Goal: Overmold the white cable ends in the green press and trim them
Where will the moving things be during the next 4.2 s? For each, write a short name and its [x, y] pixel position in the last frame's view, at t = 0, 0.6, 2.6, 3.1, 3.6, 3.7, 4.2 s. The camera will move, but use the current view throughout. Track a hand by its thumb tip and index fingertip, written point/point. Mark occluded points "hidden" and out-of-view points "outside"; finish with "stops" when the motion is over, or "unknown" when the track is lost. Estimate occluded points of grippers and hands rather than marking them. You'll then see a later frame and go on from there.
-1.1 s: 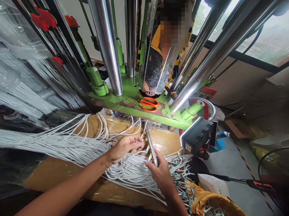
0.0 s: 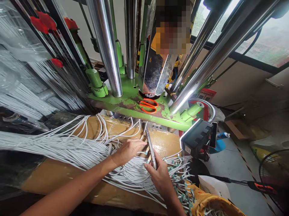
long metal jig bar with brass pins: [151, 149] [155, 151] [160, 157] stops
long metal jig bar with brass pins: hidden hidden [147, 115] [147, 117] [146, 119] [148, 128] [151, 138]
small bunch of white cables: [135, 128] [135, 128] [134, 117] [131, 117] [123, 114] [125, 123] [132, 143]
small bunch of white cables: [138, 152] [140, 150] [148, 153] stops
left hand: [142, 145]/[147, 145] [146, 139]/[146, 138] [139, 121]/[140, 123] [138, 121]/[139, 122] [124, 116]/[128, 120] [124, 124]/[125, 128] [131, 145]/[128, 150]

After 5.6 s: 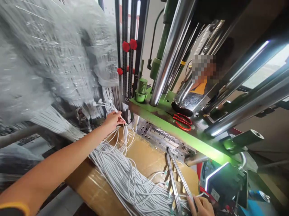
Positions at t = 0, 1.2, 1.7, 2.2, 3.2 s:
long metal jig bar with brass pins: [174, 184] [169, 152] hidden hidden hidden
small bunch of white cables: [111, 110] [119, 132] stops
small bunch of white cables: [158, 181] [156, 164] [156, 142] [155, 143] [158, 143]
left hand: [122, 111]/[121, 114] [157, 147]/[159, 133] [160, 128]/[159, 126] [159, 129]/[156, 127] [160, 138]/[158, 140]

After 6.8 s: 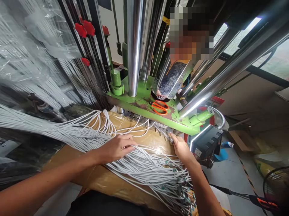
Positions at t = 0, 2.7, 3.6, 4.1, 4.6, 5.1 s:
long metal jig bar with brass pins: [164, 133] [169, 139] [154, 148] [155, 149] stops
small bunch of white cables: [133, 145] [135, 166] [142, 169] [142, 168] [142, 166] [141, 159]
left hand: [134, 147]/[137, 148] [147, 169]/[143, 179] [145, 170]/[151, 171] [145, 169]/[151, 171] [146, 165]/[150, 166] [145, 157]/[148, 157]
right hand: [172, 141]/[168, 134] [152, 161]/[147, 149] [155, 165]/[154, 153] [154, 165]/[155, 152] [152, 167]/[155, 152] [150, 165]/[155, 152]

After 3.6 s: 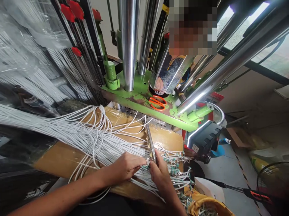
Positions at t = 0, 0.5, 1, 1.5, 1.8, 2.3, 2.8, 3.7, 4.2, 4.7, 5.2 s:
long metal jig bar with brass pins: [151, 144] [151, 145] [151, 146] [151, 146] [152, 146] [152, 147] [152, 147] [152, 146] [156, 146] stops
small bunch of white cables: [138, 166] [139, 164] [138, 162] [137, 155] [138, 156] [138, 156] [138, 156] [138, 149] [140, 147] [141, 145] [142, 144]
left hand: [141, 166]/[147, 168] [142, 165]/[148, 167] [143, 161]/[146, 162] [142, 153]/[144, 154] [138, 154]/[148, 156] [137, 154]/[148, 155] [138, 152]/[148, 153] [141, 143]/[147, 144] [141, 140]/[142, 137] [147, 136]/[147, 137] [147, 137]/[149, 140]
right hand: [152, 161]/[151, 149] [151, 161]/[152, 148] [148, 163]/[152, 148] [146, 161]/[152, 149] [147, 161]/[152, 148] [148, 161]/[152, 148] [147, 161]/[152, 148] [147, 160]/[152, 148] [153, 161]/[156, 149] stops

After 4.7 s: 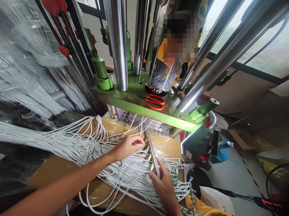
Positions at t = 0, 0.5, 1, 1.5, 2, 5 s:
long metal jig bar with brass pins: hidden hidden [148, 116] [148, 116] [148, 116] [160, 148]
long metal jig bar with brass pins: [153, 155] [153, 154] [154, 155] [153, 155] [153, 155] [158, 164]
small bunch of white cables: [138, 126] [138, 126] [138, 126] [138, 126] [138, 126] [143, 145]
left hand: [143, 144]/[144, 145] [144, 145]/[146, 148] [143, 144]/[145, 148] [142, 145]/[145, 149] [143, 145]/[146, 148] [138, 148]/[134, 152]
right hand: [152, 171]/[155, 157] [151, 172]/[155, 157] [151, 172]/[156, 159] [150, 172]/[155, 159] [151, 172]/[156, 159] [169, 156]/[170, 164]

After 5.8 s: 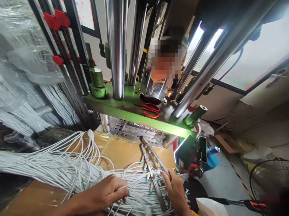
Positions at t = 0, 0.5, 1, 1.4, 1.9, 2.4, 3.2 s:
long metal jig bar with brass pins: [153, 178] [153, 178] [154, 168] [147, 158] hidden hidden hidden
small bunch of white cables: [120, 188] [65, 115] [89, 134] stops
small bunch of white cables: [135, 171] [135, 171] [138, 173] [135, 169] [139, 135] [140, 137] [139, 139]
left hand: [131, 193]/[116, 202] [61, 118]/[73, 120] [108, 132]/[104, 124] [134, 155]/[135, 138] [136, 122]/[135, 120] [136, 125]/[133, 124] [135, 126]/[135, 129]
right hand: [164, 173]/[164, 179] [160, 181]/[161, 180] [158, 193]/[158, 172] [153, 176]/[151, 158] unknown

